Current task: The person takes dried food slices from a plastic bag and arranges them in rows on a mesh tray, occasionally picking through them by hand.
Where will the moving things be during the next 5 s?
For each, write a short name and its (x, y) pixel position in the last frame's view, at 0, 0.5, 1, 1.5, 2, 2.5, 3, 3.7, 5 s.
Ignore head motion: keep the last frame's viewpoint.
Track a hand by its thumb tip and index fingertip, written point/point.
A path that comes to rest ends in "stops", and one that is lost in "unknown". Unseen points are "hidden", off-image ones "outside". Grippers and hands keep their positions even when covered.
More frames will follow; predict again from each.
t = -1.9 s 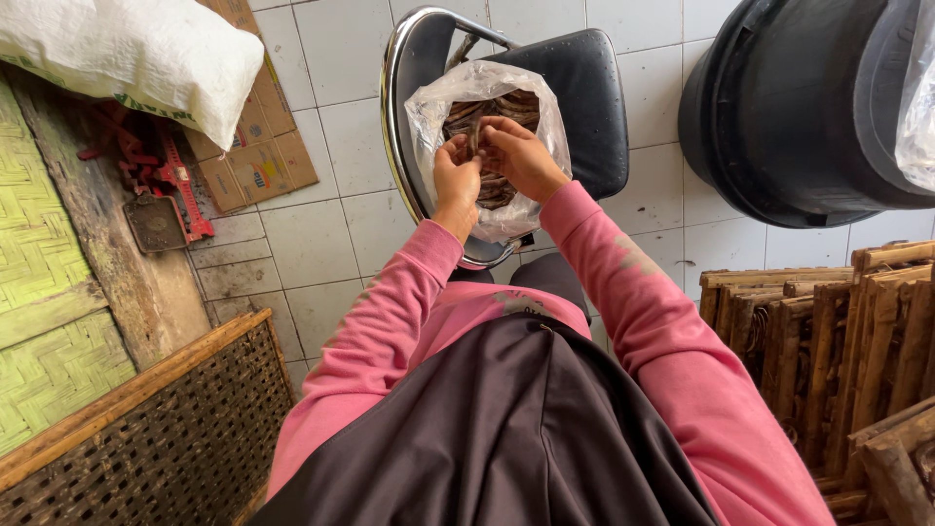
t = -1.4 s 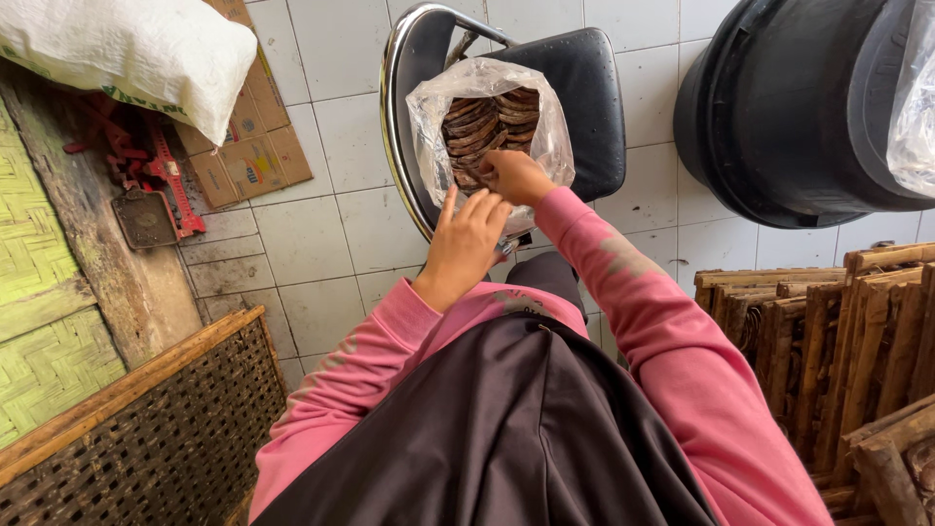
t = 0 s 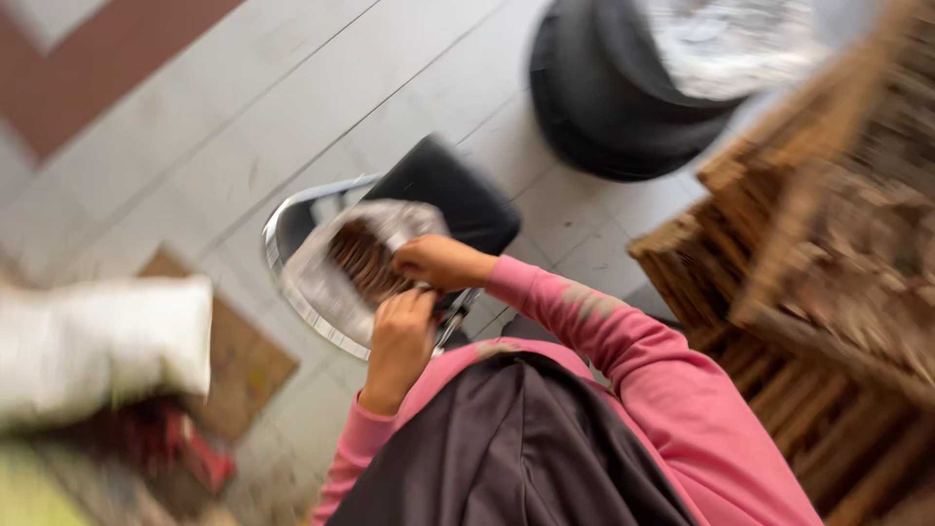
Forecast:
clear plastic bag of dried slices: (362, 266) (375, 320) (375, 320) (375, 320) (375, 320) (375, 320) (369, 298) (361, 300) (379, 221)
left hand: (434, 314)/(434, 296) (928, 390)/outside outside outside (524, 296)/(505, 271) (345, 358)/(300, 353) (386, 356)/(324, 333) (379, 366)/(328, 334) (885, 341)/(921, 293)
right hand: (405, 275)/(403, 271) outside outside outside (552, 315)/(546, 295) (385, 304)/(386, 304) (408, 306)/(404, 310) (401, 308)/(400, 308) (711, 311)/(712, 297)

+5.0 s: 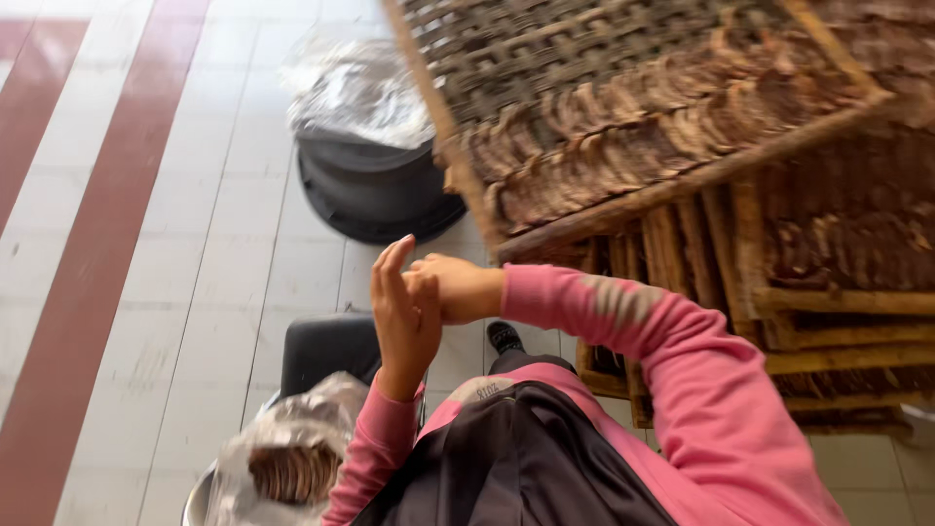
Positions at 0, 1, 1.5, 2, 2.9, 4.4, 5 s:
dark curved dried slice: hidden hidden hidden (799, 69) (804, 62) (608, 130) (263, 453)
orange-brown dried slice: hidden hidden hidden (807, 67) (814, 59) (636, 116) (336, 375)
left hand: (426, 274)/(409, 240) (653, 189)/(648, 154) (637, 183)/(627, 151) (635, 164)/(627, 131) (696, 139)/(699, 106) (601, 114)/(595, 85) (302, 432)/(272, 422)
right hand: (418, 319)/(409, 311) (806, 37)/(799, 28) (765, 36)/(750, 26) (818, 61)/(794, 48) (818, 66)/(810, 52) (643, 74)/(630, 56) (319, 343)/(303, 339)

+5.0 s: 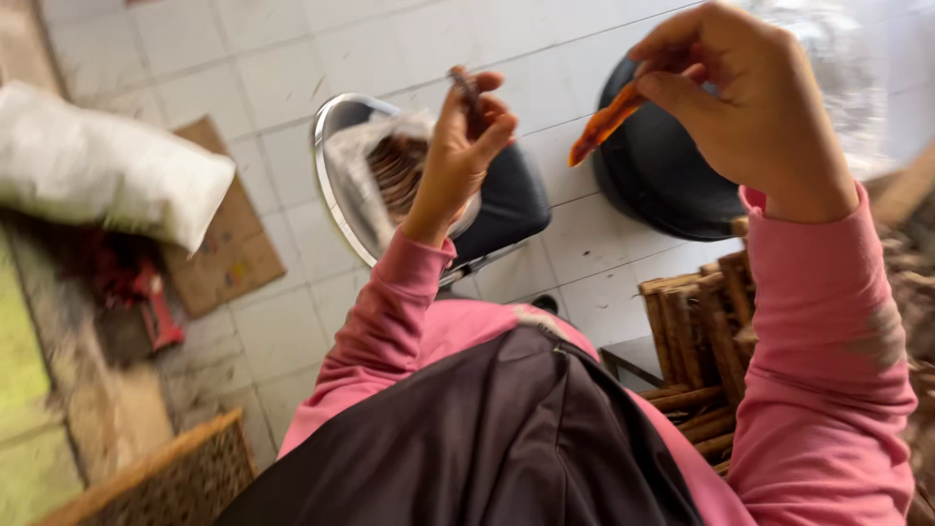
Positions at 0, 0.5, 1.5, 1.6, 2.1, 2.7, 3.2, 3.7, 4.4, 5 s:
clear plastic bag of dried slices: (392, 175) (392, 175) (392, 175) (392, 175) (392, 175) (392, 175) (448, 211) (446, 214) (472, 223) (479, 226)
dark curved dried slice: (466, 94) (370, 160) (433, 112) (471, 131) (469, 128) hidden hidden hidden hidden hidden
orange-brown dried slice: (606, 120) (395, 142) (458, 189) hidden hidden hidden hidden hidden hidden hidden
left hand: (505, 120)/(495, 86) (402, 152)/(392, 143) (432, 143)/(439, 106) (455, 140)/(466, 113) (466, 142)/(461, 113) (463, 171)/(454, 180) (451, 168)/(452, 173) (450, 173)/(451, 177) (459, 174)/(462, 182) (451, 172)/(450, 163)
right hand: (644, 80)/(645, 58) (417, 175)/(413, 151) (436, 195)/(441, 190) (438, 185)/(441, 181) (470, 156)/(466, 154) (488, 173)/(483, 171) (493, 196)/(497, 209) (478, 186)/(479, 186) (493, 191)/(494, 194) (472, 211)/(474, 207)

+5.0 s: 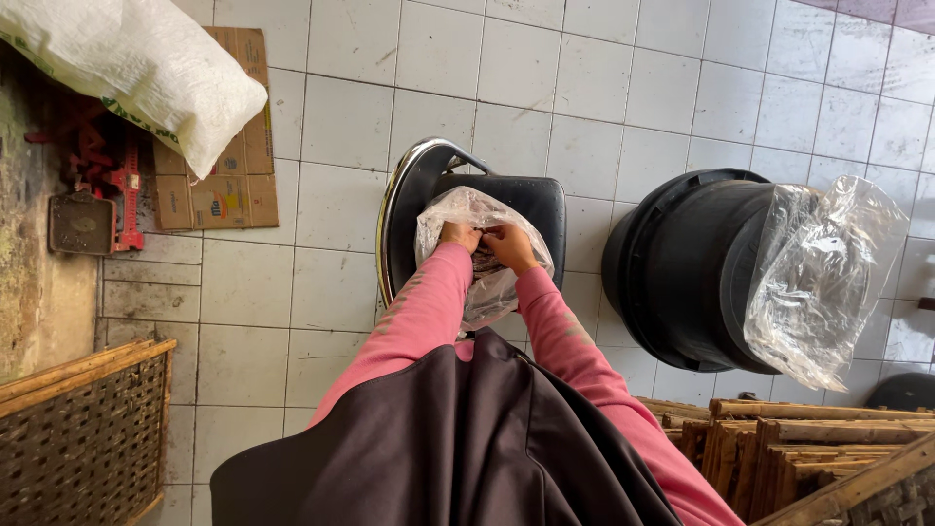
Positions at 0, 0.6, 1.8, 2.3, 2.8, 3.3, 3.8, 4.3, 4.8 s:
clear plastic bag of dried slices: (484, 251) (484, 251) (470, 255) (464, 254) (472, 255) (464, 257) (540, 230) stops
left hand: (485, 197)/(484, 185) (480, 213)/(474, 214) (482, 245)/(491, 214) (483, 245)/(501, 212) (484, 244)/(507, 217) (486, 251)/(500, 231) (491, 228)/(492, 222) (612, 282)/(604, 259) outside
right hand: (482, 235)/(483, 230) (504, 223)/(507, 226) (499, 218)/(493, 213) (515, 224)/(549, 193) (543, 216)/(544, 207) (542, 215)/(543, 208) (611, 314)/(617, 297) outside outside

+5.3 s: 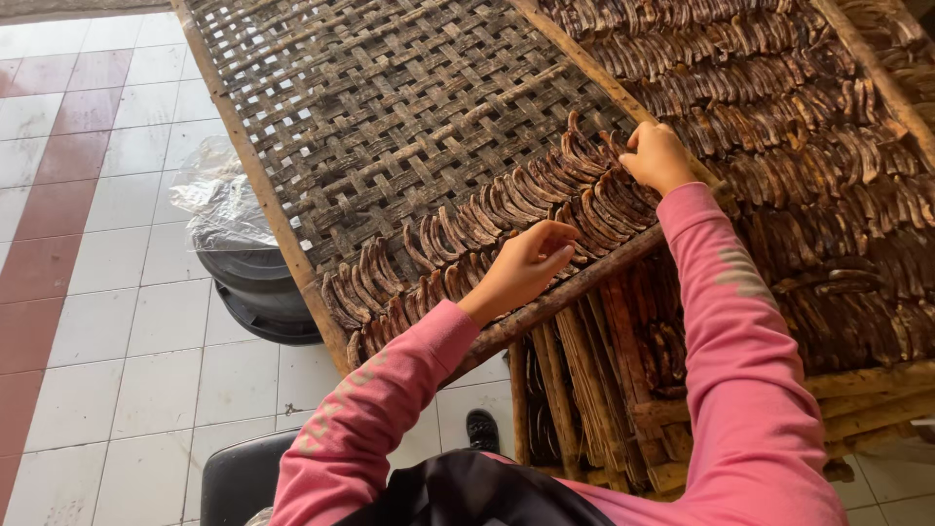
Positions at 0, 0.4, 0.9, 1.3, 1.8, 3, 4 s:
small bunch of dried slices: (617, 150) (617, 149) (629, 180) (644, 185) outside outside outside
left hand: (572, 248)/(573, 233) (570, 249)/(572, 233) (564, 253)/(568, 236) (516, 282)/(522, 263) (243, 427)/(273, 402) outside outside
right hand: (622, 157)/(636, 140) (633, 151)/(633, 139) (654, 179)/(665, 156) (671, 136)/(680, 127) (276, 449)/(251, 423) outside outside

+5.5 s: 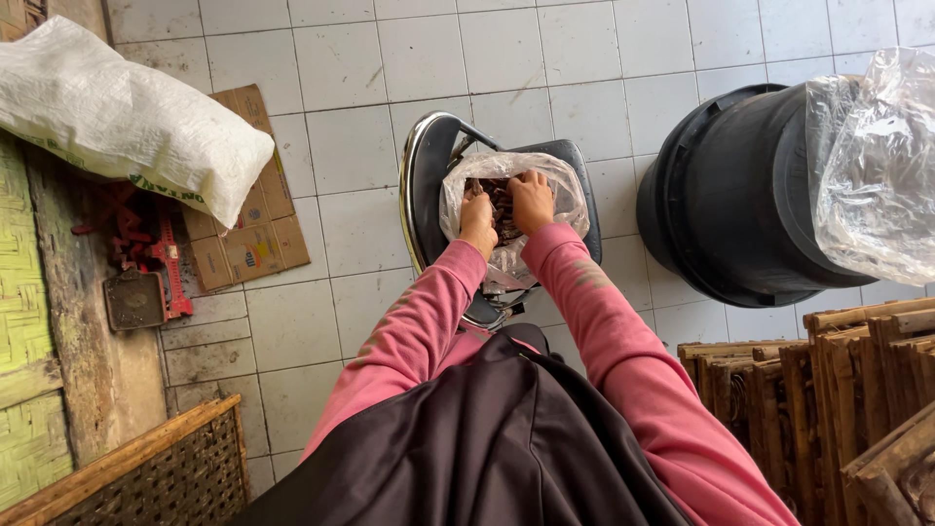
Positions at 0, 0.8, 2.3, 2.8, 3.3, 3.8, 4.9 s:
clear plastic bag of dried slices: (511, 212) (511, 212) (539, 197) (529, 188) (541, 190) (552, 199) (552, 199)
left hand: (485, 193)/(482, 188) (489, 199)/(489, 186) (592, 182)/(580, 161) (600, 192)/(602, 154) (592, 194)/(598, 173) (565, 177)/(567, 162) outside
right hand: (518, 200)/(511, 192) (509, 195)/(508, 191) (598, 175)/(614, 163) (599, 163)/(599, 160) (613, 166)/(632, 145) outside outside

